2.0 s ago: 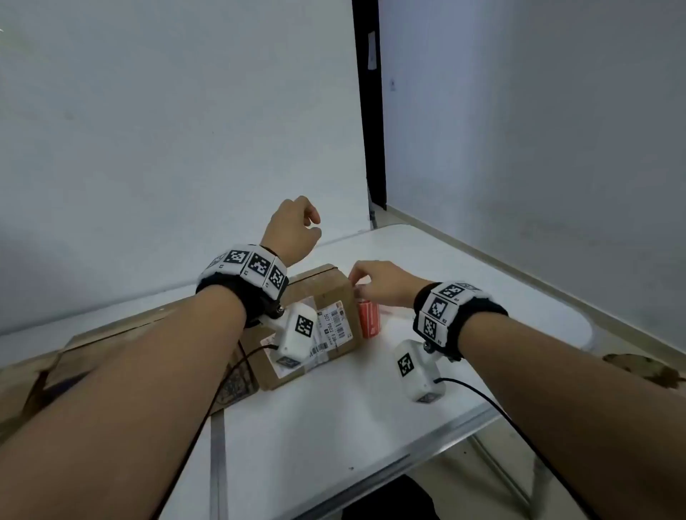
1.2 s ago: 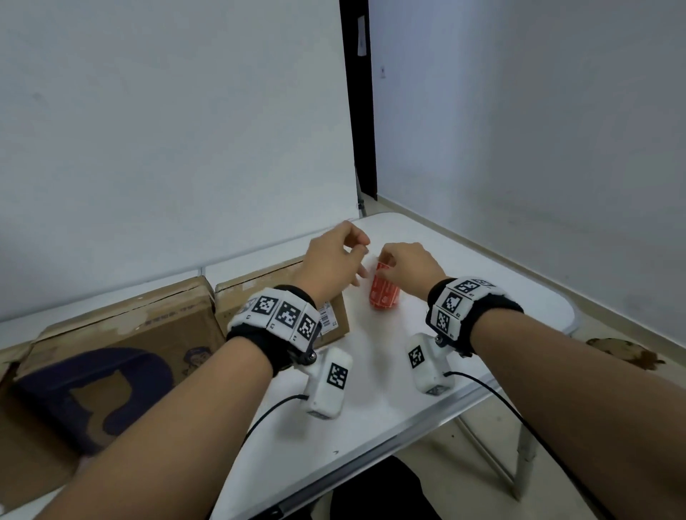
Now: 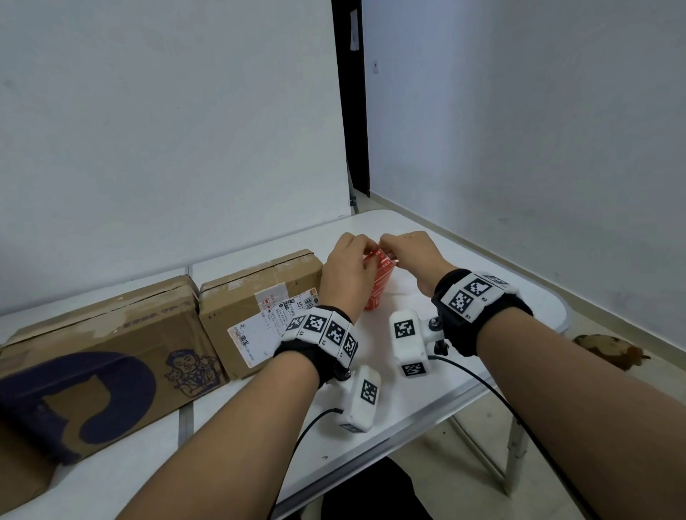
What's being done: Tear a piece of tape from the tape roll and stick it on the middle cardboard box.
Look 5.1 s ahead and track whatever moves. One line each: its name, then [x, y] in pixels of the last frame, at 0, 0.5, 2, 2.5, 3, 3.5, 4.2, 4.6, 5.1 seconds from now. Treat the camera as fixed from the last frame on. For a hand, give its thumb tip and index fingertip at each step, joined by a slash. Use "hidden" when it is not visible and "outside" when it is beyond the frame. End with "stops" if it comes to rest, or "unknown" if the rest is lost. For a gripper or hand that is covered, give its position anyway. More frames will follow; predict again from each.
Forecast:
red tape roll: [377, 285] [371, 292] [328, 310] stops
piece of red tape: hidden hidden [261, 245] [266, 230] [263, 253] [262, 261] [261, 268] [262, 272] [261, 274]
left hand: [375, 256]/[376, 250] [379, 265]/[380, 262] [248, 227]/[252, 229] [237, 268]/[248, 269] [246, 282]/[258, 284] [259, 286]/[251, 275] [262, 290]/[265, 281] [264, 292]/[268, 287] [265, 293]/[270, 290]
right hand: [378, 248]/[382, 251] [389, 224]/[405, 239] [265, 237]/[268, 241] [275, 225]/[271, 232] [269, 247]/[271, 255] [268, 253]/[268, 261] [269, 266]/[270, 268] [267, 271]/[270, 271] [267, 276]/[270, 273]

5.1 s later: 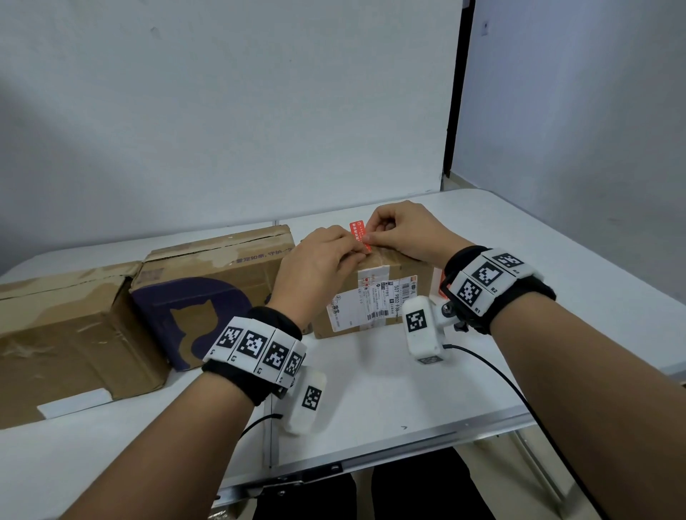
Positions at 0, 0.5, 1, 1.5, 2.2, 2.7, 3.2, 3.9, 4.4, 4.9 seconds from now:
left hand: [363, 254]/[366, 252] [363, 259]/[367, 254] [362, 259]/[368, 253] [361, 257]/[349, 258] [358, 256]/[355, 247] [361, 258]/[354, 250] [368, 270]/[354, 244] [364, 267]/[352, 246] [364, 269]/[351, 244] [363, 268]/[348, 254]
right hand: [363, 238]/[366, 236] [360, 235]/[365, 222] [357, 231]/[366, 222] [372, 219]/[363, 220] [371, 235]/[345, 233] [377, 228]/[361, 222] [367, 239]/[360, 239] [379, 245]/[361, 244] [367, 255]/[355, 252] [397, 248]/[373, 259]

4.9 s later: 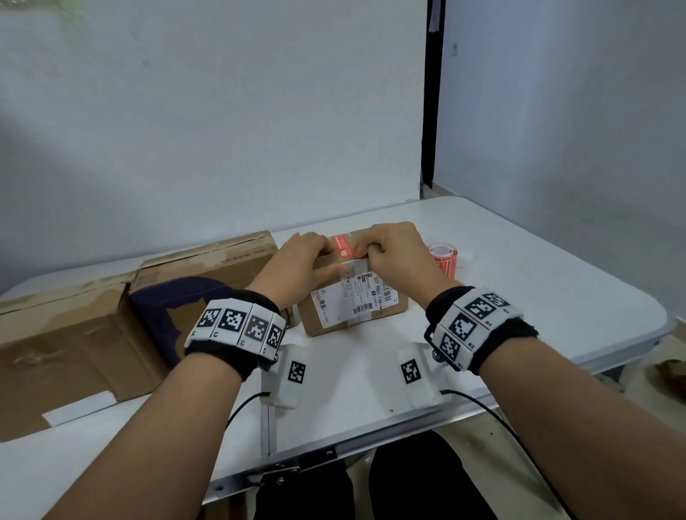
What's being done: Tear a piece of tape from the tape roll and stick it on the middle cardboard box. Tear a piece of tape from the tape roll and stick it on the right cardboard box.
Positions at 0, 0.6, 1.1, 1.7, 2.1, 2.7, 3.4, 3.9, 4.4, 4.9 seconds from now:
red tape roll: [442, 261] [438, 272] [441, 270] [453, 269] [453, 270] [447, 275] [434, 262] stops
piece of red tape: hidden hidden hidden hidden hidden hidden [391, 226] [321, 221] [245, 196] [210, 231]
left hand: [347, 269]/[333, 258] [365, 229]/[354, 231] [424, 225]/[426, 229] [463, 241]/[456, 234] [459, 241]/[455, 239] [448, 266]/[449, 264] [381, 211]/[384, 212] [312, 203]/[314, 205] [184, 247]/[196, 245] [190, 258]/[202, 258]
right hand: [376, 249]/[356, 260] [433, 240]/[431, 246] [438, 232]/[435, 239] [464, 235]/[458, 236] [465, 235]/[461, 236] [458, 219]/[459, 233] [406, 209]/[403, 214] [325, 211]/[326, 215] [255, 194]/[253, 202] [218, 228]/[216, 237]

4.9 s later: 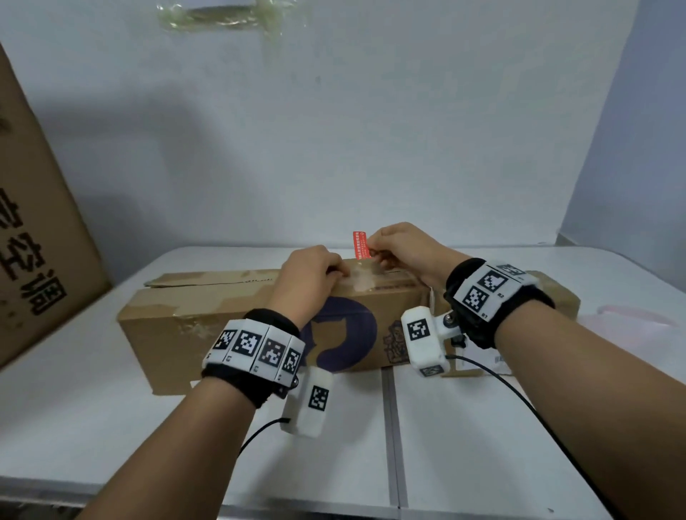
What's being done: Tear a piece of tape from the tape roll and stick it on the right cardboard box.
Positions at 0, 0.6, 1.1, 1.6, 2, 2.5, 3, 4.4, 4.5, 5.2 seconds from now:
piece of red tape: [361, 246] [360, 258] [356, 259] [354, 264] [355, 266] [357, 272] [357, 275] [357, 273] stops
left hand: [339, 269]/[347, 270] [366, 283]/[354, 264] [360, 274]/[359, 271] [357, 279]/[358, 275] [361, 282]/[361, 278] [361, 283]/[363, 278] [363, 286]/[343, 268] [365, 299]/[344, 271] stops
right hand: [369, 244]/[366, 253] [367, 252]/[366, 262] [367, 260]/[364, 267] [363, 267]/[363, 268] [362, 267]/[362, 265] [357, 262]/[362, 264] [353, 260]/[363, 260] [372, 279]/[357, 283] [376, 281]/[358, 287] [372, 288]/[347, 292]

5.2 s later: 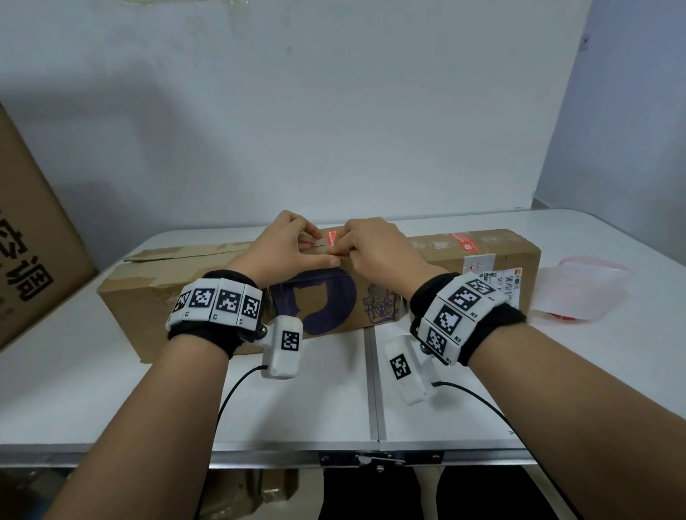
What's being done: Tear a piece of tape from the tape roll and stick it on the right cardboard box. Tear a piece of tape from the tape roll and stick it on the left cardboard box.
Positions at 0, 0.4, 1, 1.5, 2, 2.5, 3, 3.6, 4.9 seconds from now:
red tape roll: [579, 293] [579, 293] [575, 295] [572, 296] [594, 285] [585, 280] [580, 282] [571, 283] [556, 289]
piece of red tape: [332, 238] [335, 240] [347, 233] stops
left hand: [337, 261]/[321, 237] [340, 262]/[323, 241] [437, 208]/[445, 204] [541, 215]/[550, 218] [591, 237]/[604, 198] [573, 195]/[585, 173] [619, 224]/[613, 216] [611, 228]/[613, 228] [492, 192]/[495, 192]
right hand: [348, 251]/[325, 257] [360, 244]/[338, 254] [507, 199]/[470, 205] [590, 293]/[584, 272] [599, 216]/[600, 205] [601, 207]/[597, 224] [615, 220]/[630, 217] [600, 217]/[605, 209] [529, 193]/[525, 194]

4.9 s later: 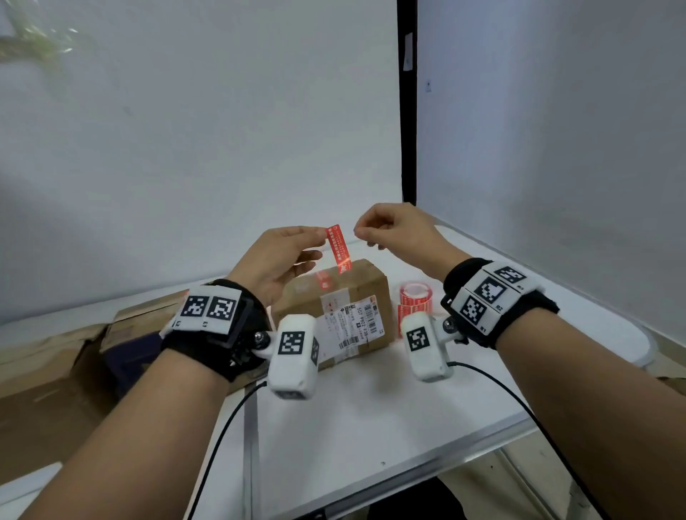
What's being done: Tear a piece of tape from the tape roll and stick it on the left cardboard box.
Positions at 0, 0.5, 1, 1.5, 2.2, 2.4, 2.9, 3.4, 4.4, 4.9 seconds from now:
piece of red tape: [339, 248] [250, 254] [144, 258] [18, 291] [62, 307] [68, 315] [76, 319] [73, 317] [75, 340] [82, 342]
left hand: [326, 235]/[331, 233] [233, 235]/[241, 235] [64, 292]/[80, 284] outside [54, 331]/[69, 324] [58, 331]/[69, 327] [61, 347]/[51, 329] [64, 343]/[64, 335] [53, 361]/[71, 351] [46, 364]/[69, 357]
right hand: [358, 230]/[357, 231] [253, 243]/[257, 247] [156, 260]/[157, 265] [29, 296]/[25, 297] [69, 310]/[68, 314] [77, 317]/[89, 316] [83, 320]/[104, 321] [79, 322]/[91, 317] [95, 334]/[94, 336] [87, 331]/[114, 315]

